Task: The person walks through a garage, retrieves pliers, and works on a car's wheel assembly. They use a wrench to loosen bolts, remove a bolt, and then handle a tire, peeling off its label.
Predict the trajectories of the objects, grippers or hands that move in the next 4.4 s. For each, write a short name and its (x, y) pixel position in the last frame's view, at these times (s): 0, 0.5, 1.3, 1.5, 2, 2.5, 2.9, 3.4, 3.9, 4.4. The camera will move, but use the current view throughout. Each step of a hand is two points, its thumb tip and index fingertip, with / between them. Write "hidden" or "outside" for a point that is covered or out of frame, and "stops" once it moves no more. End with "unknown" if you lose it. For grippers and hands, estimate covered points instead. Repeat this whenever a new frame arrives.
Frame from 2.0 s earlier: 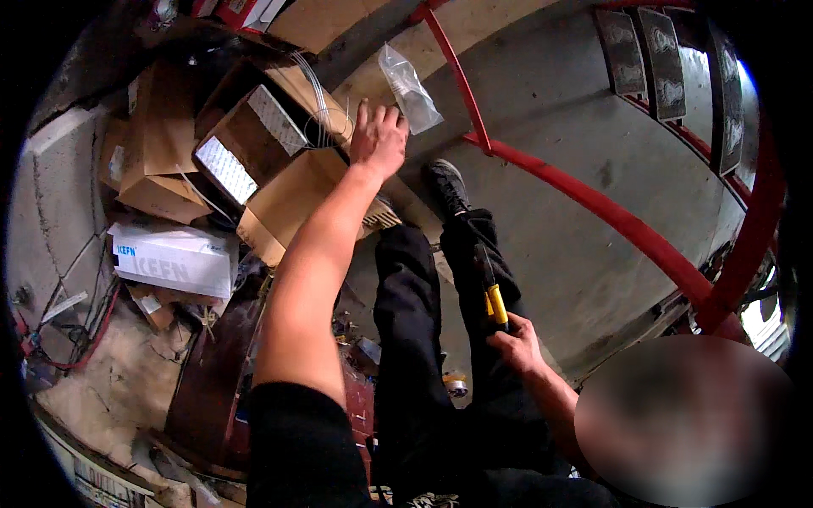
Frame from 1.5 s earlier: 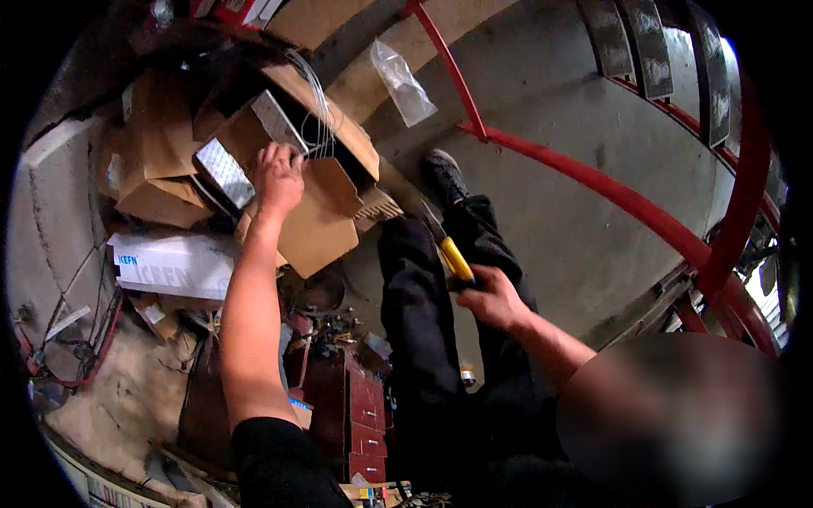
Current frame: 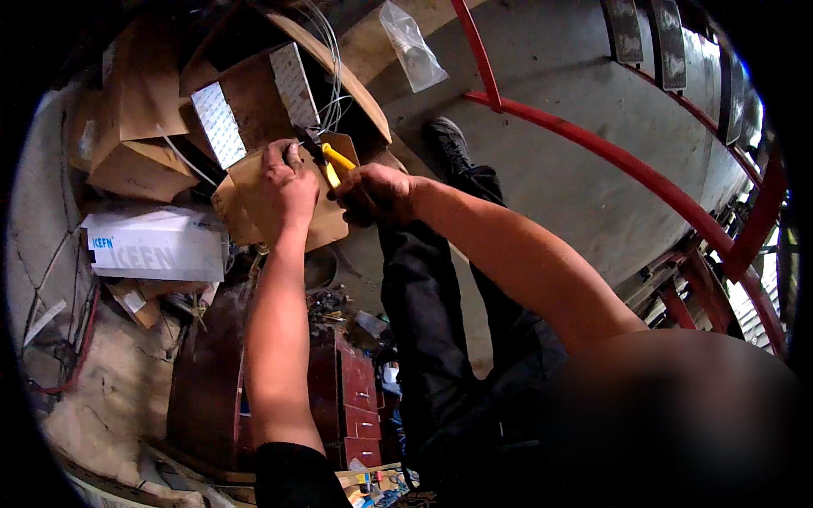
yellow-handled pliers: (330, 160) (321, 166) (329, 162) (324, 171) (512, 316) (652, 371) (692, 363) (712, 324) (736, 293) (751, 272)
short piece of metal wire: hidden (289, 149) (295, 140) (276, 158) (429, 335) (685, 322) (716, 316) (731, 312) (747, 282) hidden
left hand: (294, 141)/(289, 142) (287, 145)/(284, 145) (285, 142)/(282, 145) (254, 155)/(257, 155) (430, 339)/(413, 332) (647, 389)/(654, 374) (709, 353)/(710, 344) (733, 314)/(730, 308) (747, 284)/(746, 281) (758, 265)/(756, 263)
right hand: (335, 190)/(337, 195) (329, 201)/(330, 206) (330, 201)/(336, 206) (323, 212)/(324, 219) (511, 367)/(497, 319) (638, 388)/(656, 361) (679, 379)/(692, 358) (710, 334)/(707, 326) (733, 302)/(733, 297) (748, 280)/(749, 276)

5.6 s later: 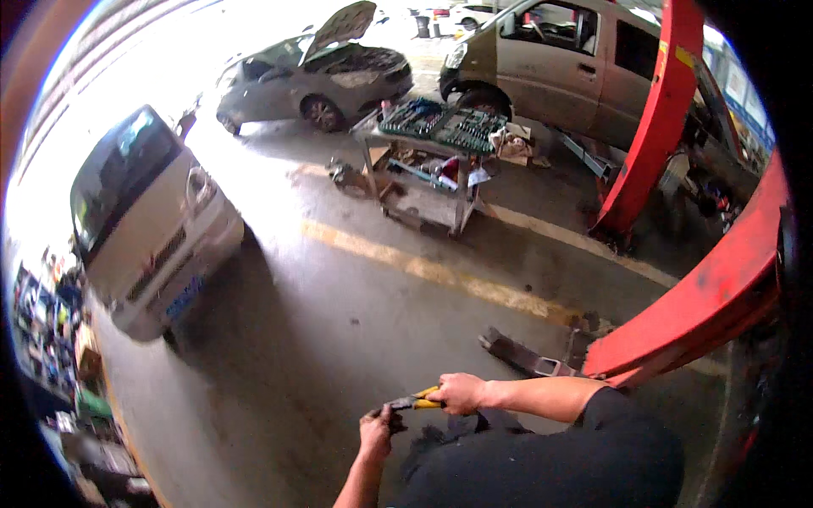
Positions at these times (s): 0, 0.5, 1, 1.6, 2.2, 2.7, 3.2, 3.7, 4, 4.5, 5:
yellow-handled pliers: (423, 400) (313, 232) (268, 155) (257, 117) (249, 106) (239, 108) (228, 109) (214, 108) (208, 106) (200, 106) (192, 108)
short piece of metal wire: hidden hidden (252, 159) (246, 122) hidden hidden hidden hidden (202, 110) (195, 108) (187, 110)
left hand: (385, 408)/(392, 412) (293, 247)/(298, 248) (250, 159)/(253, 157) (246, 122)/(248, 121) (240, 108)/(241, 107) (232, 109)/(233, 111) (222, 113)/(223, 113) (209, 110)/(210, 111) (201, 110)/(201, 111) (195, 108)/(195, 108) (188, 110)/(187, 110)
right hand: (444, 408)/(431, 403) (328, 235)/(327, 233) (273, 154)/(269, 157) (261, 113)/(258, 119) (251, 104)/(251, 107) (243, 104)/(241, 108) (231, 106)/(229, 108) (217, 105)/(217, 107) (210, 104)/(210, 105) (203, 104)/(201, 105) (195, 106)/(194, 106)

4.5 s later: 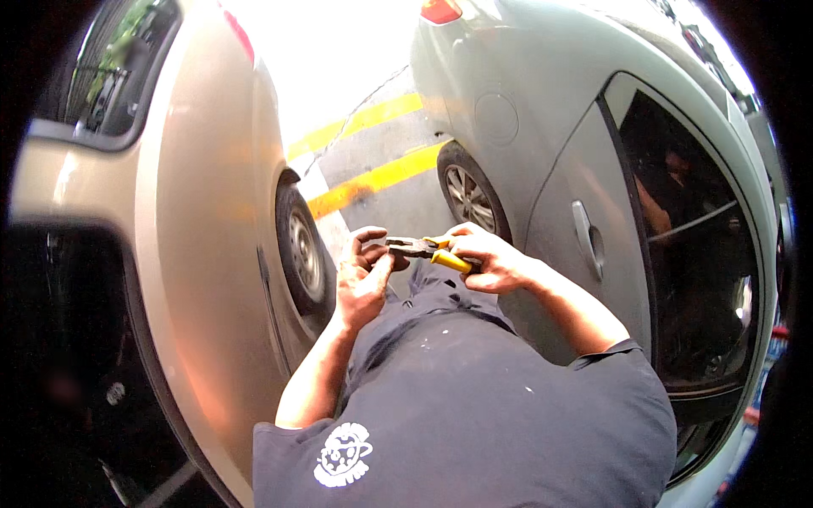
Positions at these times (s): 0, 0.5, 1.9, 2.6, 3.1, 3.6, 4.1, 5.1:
yellow-handled pliers: (438, 251) (343, 56) outside outside outside outside outside outside
short piece of metal wire: (384, 246) (299, 56) outside outside outside outside outside hidden
left hand: (391, 258)/(383, 233) (302, 60)/(299, 47) outside outside outside outside outside outside
right hand: (470, 277)/(454, 262) (371, 61)/(361, 52) outside outside outside outside outside outside

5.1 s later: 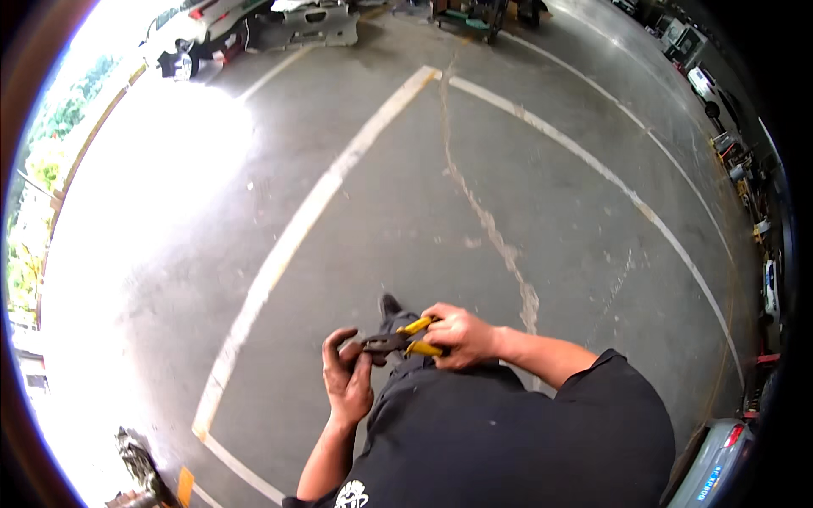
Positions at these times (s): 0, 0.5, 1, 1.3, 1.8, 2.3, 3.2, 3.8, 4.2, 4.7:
yellow-handled pliers: (413, 338) (286, 140) (308, 50) (325, 17) (365, 1) outside outside outside outside outside
short piece of metal wire: hidden hidden (283, 50) (307, 19) hidden hidden hidden hidden hidden hidden
left hand: (365, 353)/(353, 331) (247, 142)/(248, 139) (282, 48)/(288, 50) (306, 18)/(308, 18) outside outside outside outside outside outside
right hand: (438, 354)/(436, 347) (306, 163)/(297, 151) (313, 66)/(313, 60) (332, 28)/(330, 23) (366, 10)/(368, 8) outside outside outside outside outside

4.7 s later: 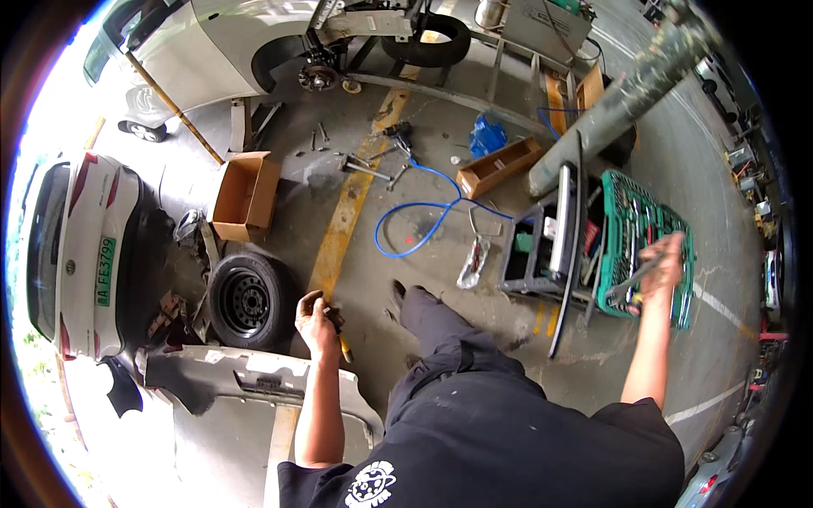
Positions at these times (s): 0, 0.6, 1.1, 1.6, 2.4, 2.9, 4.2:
yellow-handled pliers: (342, 343) (251, 195) (299, 158) (323, 176) (324, 164) stops
long silver combination wrench: (636, 276) (400, 139) (364, 109) (362, 67) (357, 67) (361, 67) (367, 64)
left hand: (319, 300)/(320, 294) (274, 167)/(274, 164) (324, 150)/(324, 149) (342, 174)/(342, 172) (335, 60)/(333, 54) (339, 63)/(339, 61) (335, 61)/(337, 53)
right hand: (676, 237)/(661, 244) (397, 146)/(408, 157) (372, 113)/(373, 118) (366, 71)/(367, 74) (365, 69)/(360, 71) (368, 68)/(364, 70) (389, 52)/(385, 50)

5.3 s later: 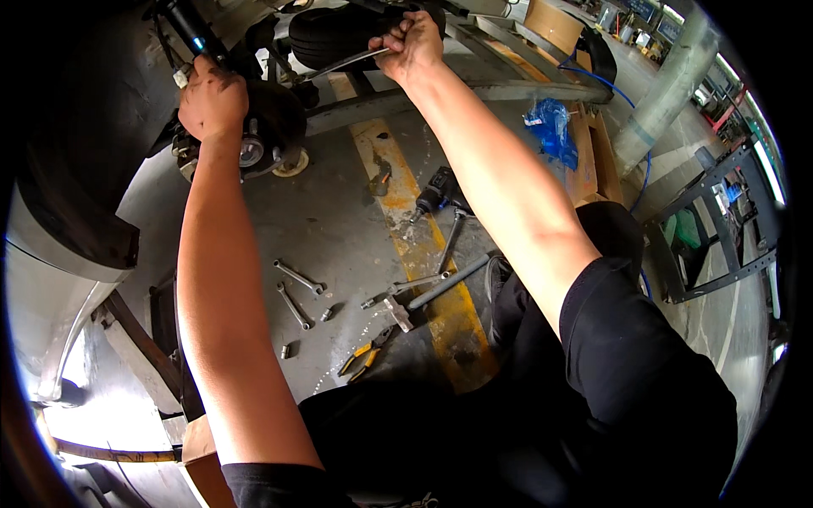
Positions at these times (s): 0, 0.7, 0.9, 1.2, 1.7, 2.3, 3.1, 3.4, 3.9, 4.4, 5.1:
long silver combination wrench: (351, 61) (354, 74) (354, 76) (351, 63) (341, 62) (354, 52) (373, 19) (357, 41) (338, 58) (340, 59) (361, 78)
brake disc and hub assembly: (252, 132) (239, 143) (235, 144) (239, 144) (224, 170) (242, 134) (233, 142) (234, 140) (229, 128) (218, 145) (201, 163)
left hand: (226, 72)/(210, 71) (191, 112)/(188, 116) (188, 117)/(188, 117) (167, 133)/(173, 133) (155, 181)/(159, 167) (237, 114)/(220, 108) (244, 107)/(228, 113) (261, 122)/(248, 115) (251, 89)/(239, 84) (257, 89)/(245, 87) (258, 97)/(229, 94)
right hand: (410, 15)/(409, 29) (420, 37)/(412, 34) (419, 36)/(415, 37) (425, 16)/(416, 18) outside/(374, 7) (390, 10)/(372, 8) (408, 22)/outside (415, 10)/(389, 16) outside/(392, 12) outside/(406, 13) (398, 27)/(403, 44)

